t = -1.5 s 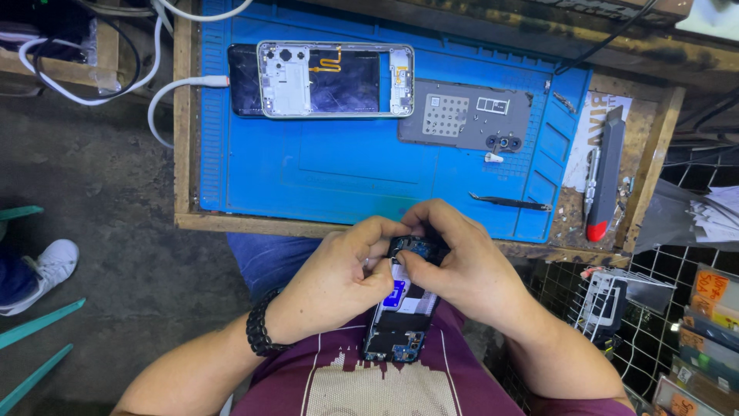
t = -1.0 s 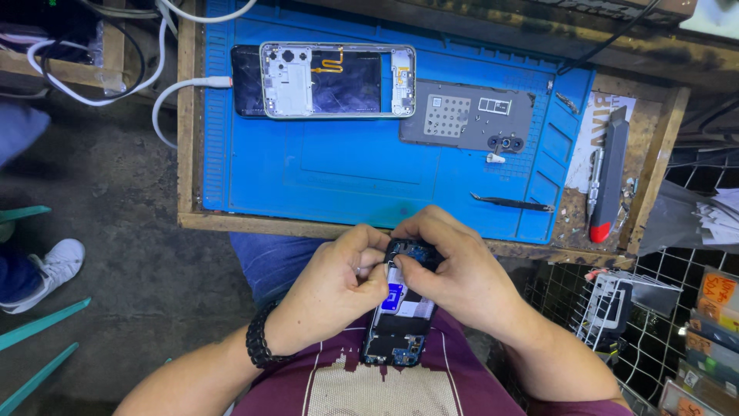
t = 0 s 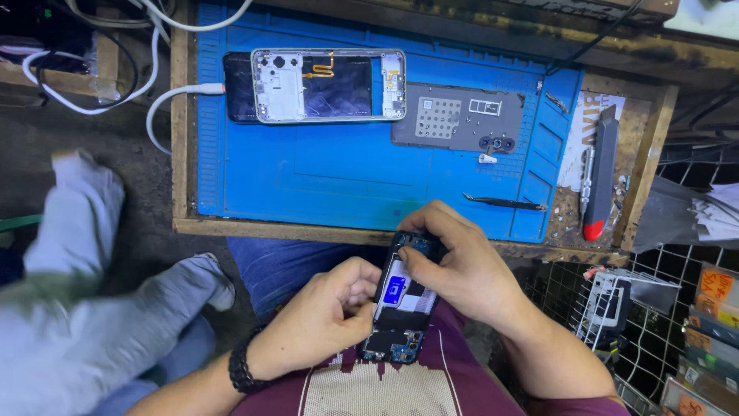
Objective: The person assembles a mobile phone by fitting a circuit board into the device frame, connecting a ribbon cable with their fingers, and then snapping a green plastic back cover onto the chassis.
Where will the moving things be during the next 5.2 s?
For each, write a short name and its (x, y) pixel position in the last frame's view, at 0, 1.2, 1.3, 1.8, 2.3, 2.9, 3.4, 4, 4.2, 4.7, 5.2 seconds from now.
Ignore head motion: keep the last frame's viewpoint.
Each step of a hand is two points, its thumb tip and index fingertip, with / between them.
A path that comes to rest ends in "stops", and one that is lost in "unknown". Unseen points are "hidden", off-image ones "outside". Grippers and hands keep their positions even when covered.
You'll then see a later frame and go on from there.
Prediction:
opened phone chassis with circuit boards and screen: (404, 298) (378, 264) (373, 258) (367, 223) (364, 204) (362, 178) (387, 180) (386, 180) (394, 181) (401, 184) (401, 184)
green and white plastic phone back frame: (329, 86) (329, 86) (329, 86) (329, 86) (329, 86) (329, 86) (329, 86) (329, 86) (329, 86) (337, 82) (460, 107)
black curved tweezers: (506, 203) (506, 203) (506, 203) (506, 203) (506, 203) (506, 203) (520, 201) (534, 203) stops
left hand: (379, 310)/(389, 286) (368, 210)/(372, 204) (356, 203)/(362, 197) (345, 177)/(348, 172) (340, 148)/(343, 145) (307, 152)/(308, 148) (327, 190)/(323, 177) (335, 208)/(337, 145) (338, 208)/(336, 147) (312, 129)/(300, 43) (407, 193)/(394, 92)
right hand: (405, 254)/(407, 233) (416, 244)/(409, 207) (416, 243)/(412, 205) (516, 195)/(522, 176) (579, 141)/(589, 127) (402, 242)/(426, 176) (437, 225)/(434, 161) (429, 206)/(441, 153) (437, 153)/(440, 117) (440, 131)/(443, 104) (434, 183)/(484, 51)

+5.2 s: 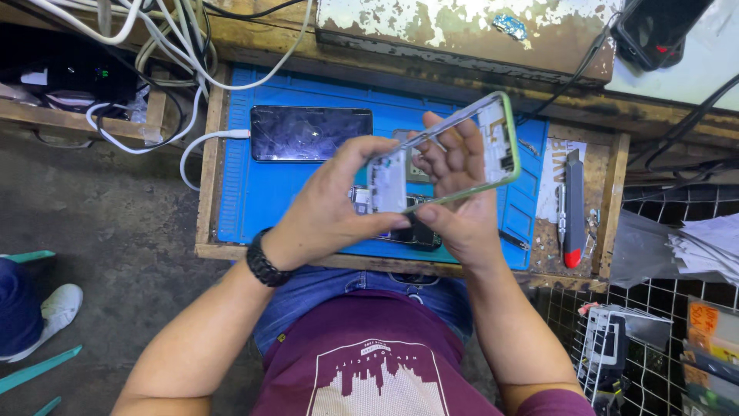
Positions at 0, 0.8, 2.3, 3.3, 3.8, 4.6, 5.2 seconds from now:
green and white plastic phone back frame: (445, 158) (383, 219) (338, 190) (427, 224) stops
left hand: (403, 225)/(392, 146) (361, 261)/(380, 193) (317, 238)/(366, 177) (402, 255)/(428, 204) (399, 253)/(424, 201) (403, 250)/(427, 198) (400, 258)/(412, 214)
right hand: (425, 216)/(460, 118) (385, 256)/(391, 174) (464, 237)/(469, 218) (453, 249)/(454, 233) (422, 255)/(430, 224) (411, 256)/(428, 215) (413, 256)/(426, 216)

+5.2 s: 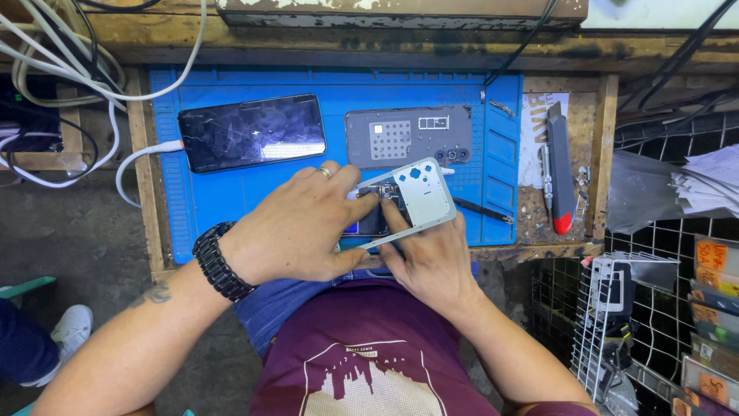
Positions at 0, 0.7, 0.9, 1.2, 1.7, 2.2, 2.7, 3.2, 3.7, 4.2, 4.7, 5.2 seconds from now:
opened phone chassis with circuit boards and screen: (372, 216) (372, 216) (372, 216) (372, 216) (372, 216) (372, 216) (372, 216) (372, 216) (348, 225) (405, 232) (416, 204) (392, 210)
green and white plastic phone back frame: (388, 207) (388, 213) (388, 212) (389, 211) (385, 215) (364, 209) (354, 211) (354, 211) (352, 220) (411, 226) (423, 199) (407, 196)
left hand: (361, 257)/(370, 204) (367, 262)/(367, 204) (368, 262)/(368, 201) (366, 264)/(369, 201) (359, 265)/(365, 205) (331, 247)/(352, 186) (319, 238)/(319, 167) (275, 240)/(267, 199) (308, 224)/(305, 205) (356, 283)/(354, 259) (385, 287)/(383, 235) (395, 259)/(387, 203)
right hand: (382, 247)/(387, 202) (374, 247)/(384, 200) (374, 246)/(383, 199) (373, 244)/(382, 199) (378, 248)/(385, 203) (433, 246)/(449, 212) (401, 246)/(413, 209) (396, 250)/(408, 214) (394, 250)/(410, 214) (423, 249)/(453, 175) (410, 235)/(445, 135) (410, 252)/(431, 173)

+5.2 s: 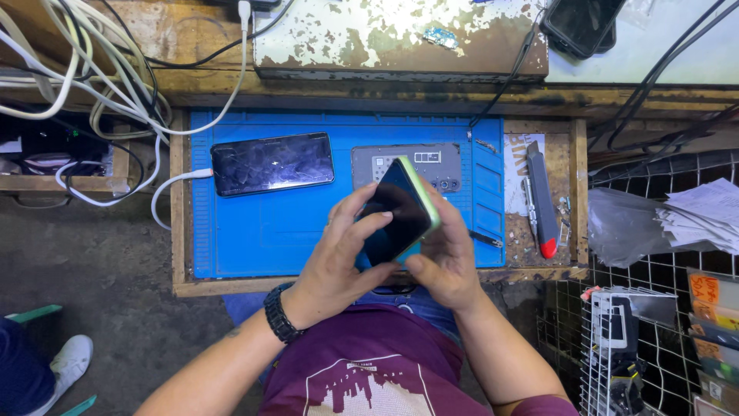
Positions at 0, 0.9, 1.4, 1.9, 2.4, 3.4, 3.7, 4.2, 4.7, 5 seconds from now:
opened phone chassis with circuit boards and screen: (394, 214) (381, 227) (364, 230) (354, 230) (344, 233) (370, 235) (368, 237) (351, 247) (340, 240) (327, 236)
green and white plastic phone back frame: (406, 211) (380, 218) (366, 232) (358, 234) (352, 236) (379, 237) (377, 240) (366, 248) (352, 241) (340, 239)
left hand: (396, 268)/(390, 213) (358, 262)/(349, 210) (330, 246)/(328, 229) (333, 244)/(328, 232) (333, 248)/(328, 237) (365, 258)/(354, 236) (355, 258)/(354, 232) (346, 260)/(341, 244) (332, 255)/(329, 238) (323, 255)/(324, 227)
right hand: (409, 259)/(426, 192) (418, 235)/(429, 211) (414, 238)/(414, 216) (397, 241)/(392, 226) (388, 250)/(383, 230) (413, 246)/(399, 218) (409, 249)/(396, 227) (394, 256)/(386, 236) (384, 244)/(376, 221) (367, 248)/(357, 230)

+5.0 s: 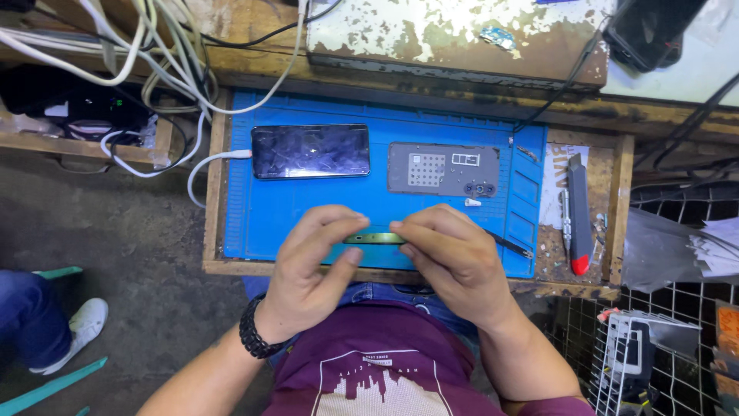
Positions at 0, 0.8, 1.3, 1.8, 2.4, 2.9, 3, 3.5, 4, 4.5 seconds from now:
opened phone chassis with circuit boards and screen: (376, 240) (382, 231) (392, 231) (393, 230) (381, 233) (366, 231) (361, 233) (358, 233) (370, 230) (383, 220)
green and white plastic phone back frame: (376, 238) (381, 227) (392, 228) (393, 227) (381, 230) (366, 228) (361, 231) (358, 230) (370, 227) (382, 213)
left hand: (358, 253)/(362, 225) (344, 234)/(347, 221) (340, 236)/(350, 214) (375, 234)/(374, 222) (374, 239)/(373, 227) (353, 237)/(353, 224) (352, 237)/(351, 226) (350, 238)/(350, 225) (344, 235)/(343, 226) (348, 236)/(340, 196)
right hand: (403, 250)/(396, 231) (357, 234)/(351, 220) (447, 245)/(442, 225) (426, 240)/(422, 224) (397, 241)/(393, 230) (386, 243)/(382, 230) (378, 239)/(373, 227) (368, 237)/(365, 228) (366, 241)/(363, 231) (401, 231)/(400, 219)

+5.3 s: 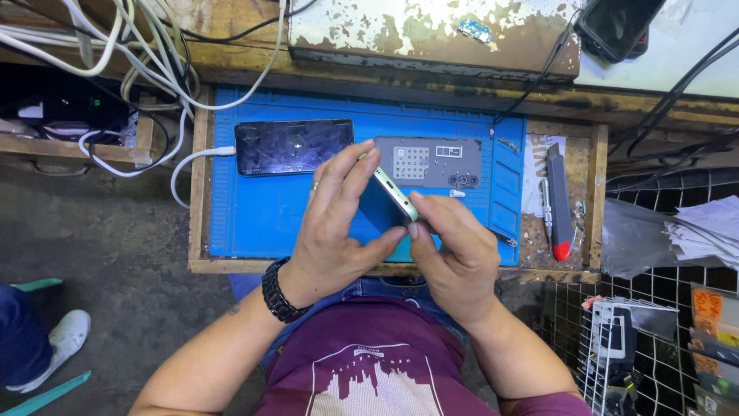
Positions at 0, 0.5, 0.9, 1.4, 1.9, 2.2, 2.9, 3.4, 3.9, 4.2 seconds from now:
opened phone chassis with circuit boards and screen: (386, 194) (392, 199) (393, 203) (393, 223) (390, 229) (396, 187) (343, 183) stops
green and white plastic phone back frame: (391, 188) (398, 191) (400, 194) (396, 213) (393, 219) (404, 177) (351, 178) stops
left hand: (400, 232)/(375, 152) (406, 231)/(376, 155) (413, 231)/(365, 156) (402, 244)/(425, 208) (397, 248)/(419, 216) (370, 215)/(333, 158) (361, 179)/(326, 158) (367, 188)/(322, 151) (368, 188)/(315, 143) (369, 182)/(324, 151)
right hand: (411, 228)/(415, 197) (418, 224)/(421, 195) (427, 229)/(423, 201) (450, 266)/(436, 193) (453, 256)/(440, 227) (462, 239)/(462, 211) (399, 241)/(400, 218) (398, 248)/(393, 219) (395, 253)/(383, 212) (395, 251)/(379, 208)

